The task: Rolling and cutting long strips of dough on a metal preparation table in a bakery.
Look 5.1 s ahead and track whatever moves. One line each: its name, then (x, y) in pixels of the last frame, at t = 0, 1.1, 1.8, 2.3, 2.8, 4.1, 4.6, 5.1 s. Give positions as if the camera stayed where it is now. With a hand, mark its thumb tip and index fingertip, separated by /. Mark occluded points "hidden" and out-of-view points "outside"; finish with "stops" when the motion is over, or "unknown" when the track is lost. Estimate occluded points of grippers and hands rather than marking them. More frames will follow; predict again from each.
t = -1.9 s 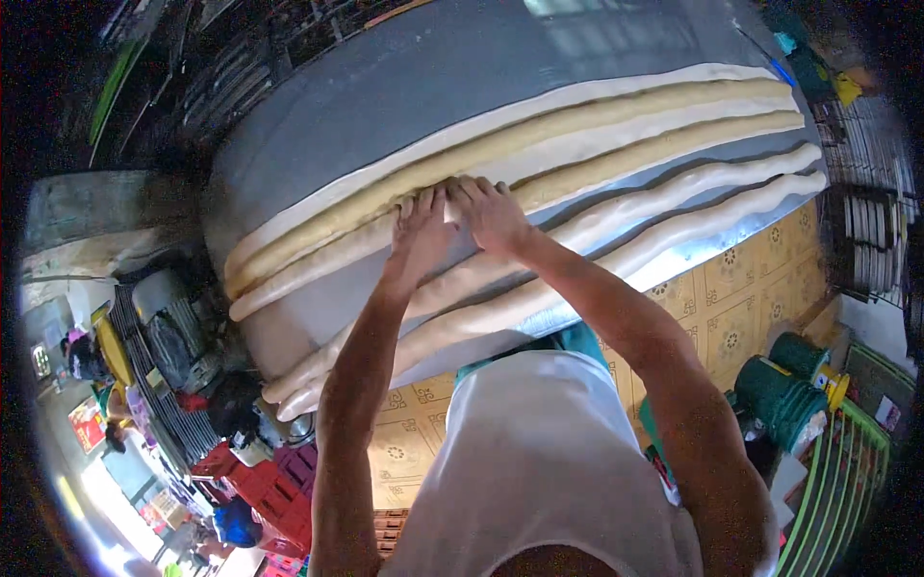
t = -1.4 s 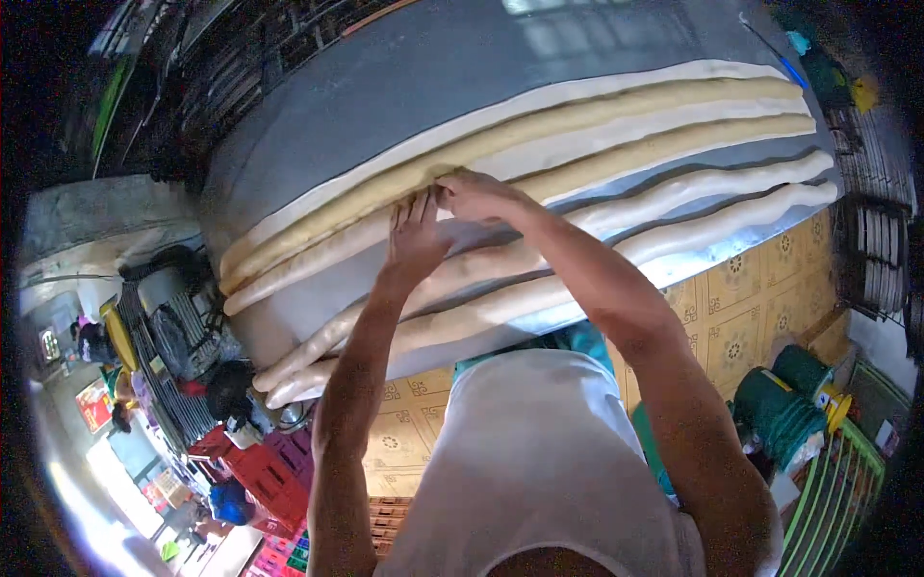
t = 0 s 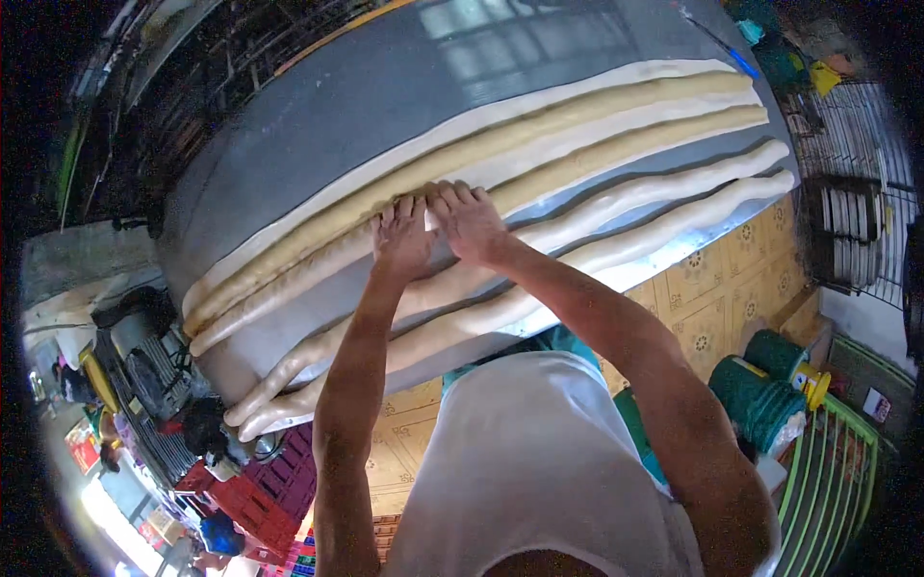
long filled dough roll: (455, 213) (484, 199) (516, 186) (550, 169) (567, 162) (582, 155) (596, 145) (621, 133)
left hand: (434, 241)/(417, 197) (470, 214)/(448, 174) (471, 216)/(454, 179) (487, 197)/(469, 160) (545, 193)/(539, 156) (583, 169)/(569, 132) (600, 164)/(584, 126) (619, 156)/(609, 117)
right hand: (445, 231)/(434, 193) (481, 210)/(471, 186) (481, 207)/(481, 185) (500, 199)/(496, 184) (542, 163)/(533, 152) (587, 153)/(581, 125) (624, 151)/(610, 129) (629, 120)/(618, 112)

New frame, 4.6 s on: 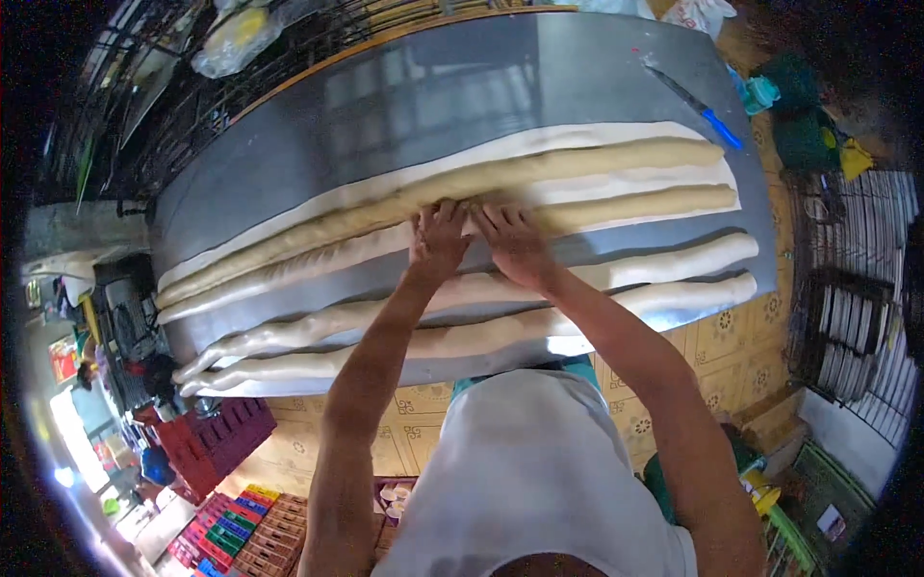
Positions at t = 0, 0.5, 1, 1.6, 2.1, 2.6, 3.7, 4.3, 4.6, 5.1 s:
long filled dough roll: (465, 225) (502, 214) (507, 217) (476, 215) (455, 220) (509, 209) (541, 202) (572, 202) stops
left hand: (472, 244)/(462, 202) (498, 238)/(493, 194) (514, 243)/(509, 201) (543, 221)/(535, 190) (580, 225)/(574, 188) (576, 227)/(570, 192) (623, 212)/(623, 180) (625, 214)/(624, 175) (647, 214)/(646, 178) (662, 208)/(660, 175)
right hand: (494, 236)/(481, 210) (509, 200)/(506, 189) (524, 230)/(516, 219) (567, 219)/(561, 188) (584, 209)/(574, 173) (587, 207)/(576, 193) (635, 201)/(628, 173) (645, 203)/(638, 181) (657, 202)/(646, 180) (682, 211)/(678, 184)

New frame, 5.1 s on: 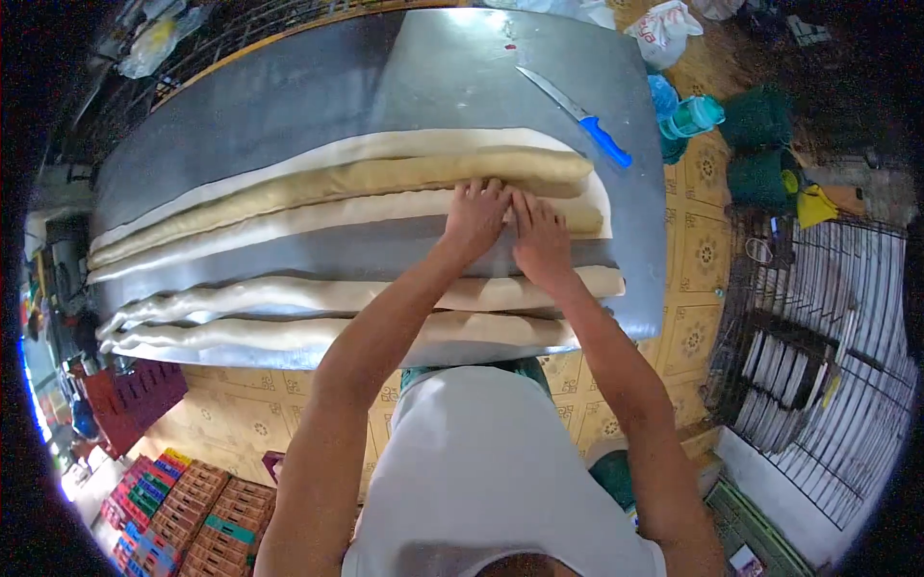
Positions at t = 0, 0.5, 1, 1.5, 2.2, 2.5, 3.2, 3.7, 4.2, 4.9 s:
long filled dough roll: (383, 208) (400, 206) (417, 206) (439, 202) (446, 202) (455, 202) (473, 196) (492, 197) (492, 197) (456, 199)
left hand: (500, 223)/(503, 185) (515, 221)/(519, 189) (533, 228)/(539, 191) (555, 230)/(561, 191) (568, 233)/(575, 195) (568, 235)/(573, 197) (584, 230)/(588, 188) (590, 224)/(597, 188) (590, 223)/(598, 186) (589, 215)/(587, 202)
right hand: (522, 229)/(518, 198) (543, 214)/(538, 183) (547, 223)/(544, 195) (567, 211)/(565, 190) (578, 193)/(585, 180) (592, 199)/(595, 192) (602, 218)/(599, 199) (610, 213)/(605, 199) (599, 217)/(609, 192) (599, 140)/(603, 113)

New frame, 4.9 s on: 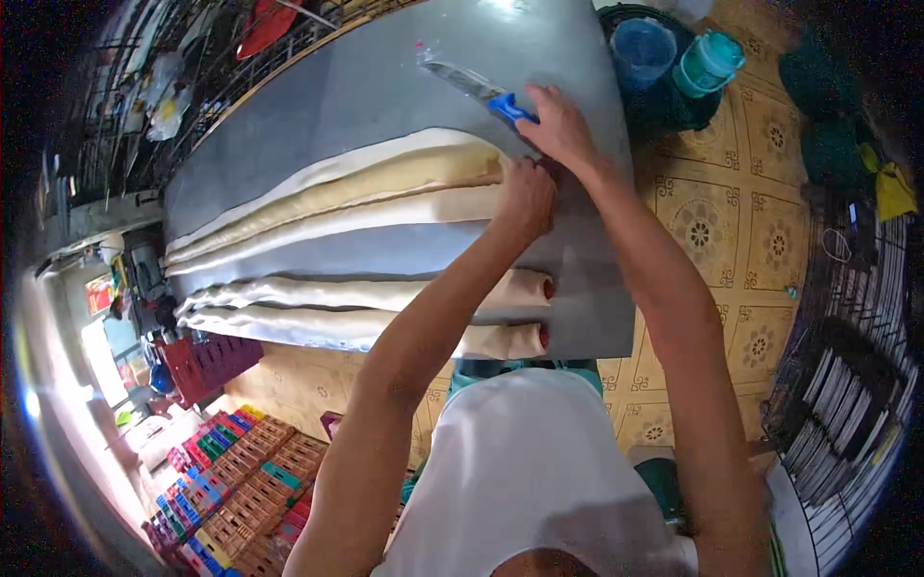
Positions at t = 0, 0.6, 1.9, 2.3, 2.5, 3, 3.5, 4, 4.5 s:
blue-handled knife: (492, 98) (475, 227) (244, 368) (226, 318) (214, 301) (172, 269) (168, 269) (185, 264) (217, 251)
long filled dough roll: (368, 215) (375, 150) (375, 150) (375, 150) (375, 150) (193, 266) (187, 270) (354, 182) (354, 182)
left hand: (534, 208)/(532, 193) (405, 382)/(388, 364) (294, 391)/(291, 382) (254, 352)/(251, 342) (211, 321)/(208, 316) (173, 272)/(167, 276) (173, 269)/(169, 274) (176, 293)/(173, 297) (353, 417)/(346, 415)
right hand: (525, 119)/(528, 85) (484, 250)/(488, 249) (253, 379)/(257, 376) (232, 321)/(234, 317) (221, 304)/(222, 295) (179, 269)/(171, 264) (174, 264)/(169, 264) (194, 256)/(185, 258) (231, 240)/(220, 246)

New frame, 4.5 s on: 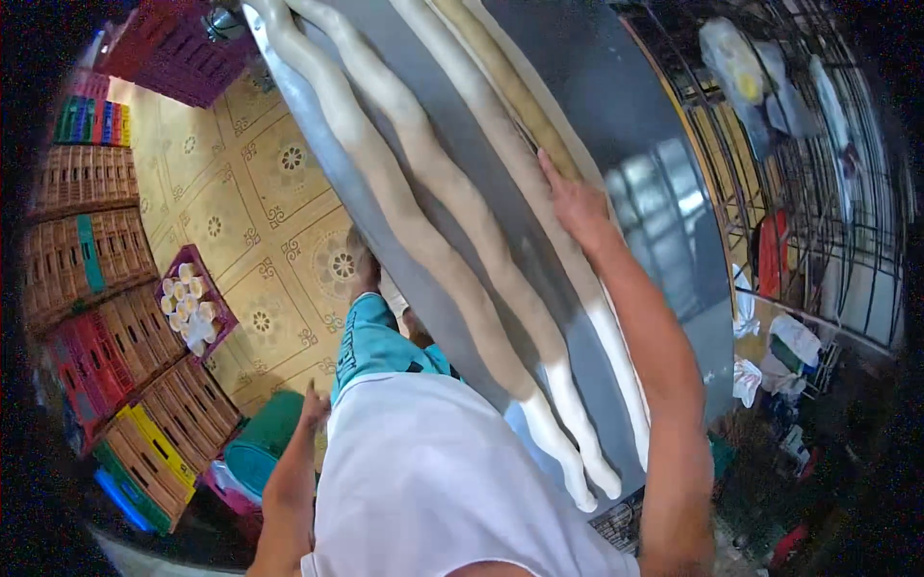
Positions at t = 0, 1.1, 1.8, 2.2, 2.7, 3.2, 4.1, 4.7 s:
blue-handled knife: (536, 147) (643, 406) (679, 455) (680, 443) stops
long filled dough roll: (531, 188) (531, 188) (531, 188) (637, 424) (630, 400) (620, 371) (602, 332) (562, 249)
left hand: (323, 390)/(305, 370) (391, 496)/(388, 490) (546, 466)/(549, 452) (618, 461)/(640, 448) (627, 460)/(630, 437) (604, 417)/(632, 402) (582, 378)/(610, 351) (577, 304)/(595, 286)
right hand: (561, 186)/(541, 150) (652, 420)/(653, 403) (669, 461)/(682, 450) (639, 467)/(659, 458) (627, 467)/(641, 453) (611, 442)/(637, 436) (596, 401)/(615, 392) (592, 335)/(609, 326)

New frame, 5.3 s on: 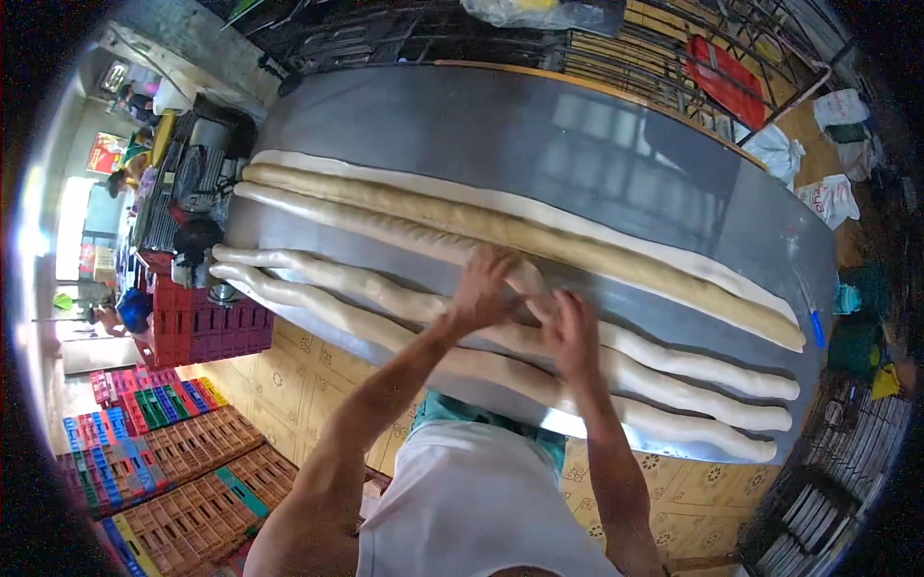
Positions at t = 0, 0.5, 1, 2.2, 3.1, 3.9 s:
long filled dough roll: (520, 274) (482, 250) (427, 269) (342, 227) (283, 227) (285, 214)
left hand: (525, 302)/(520, 260) (490, 268)/(490, 234) (428, 288)/(425, 244) (335, 240)/(334, 205) (286, 233)/(291, 199) (268, 206)/(271, 196)
right hand: (555, 319)/(564, 288) (518, 271)/(532, 251) (477, 300)/(483, 272) (335, 260)/(344, 228) (312, 250)/(318, 222) (287, 218)/(293, 201)

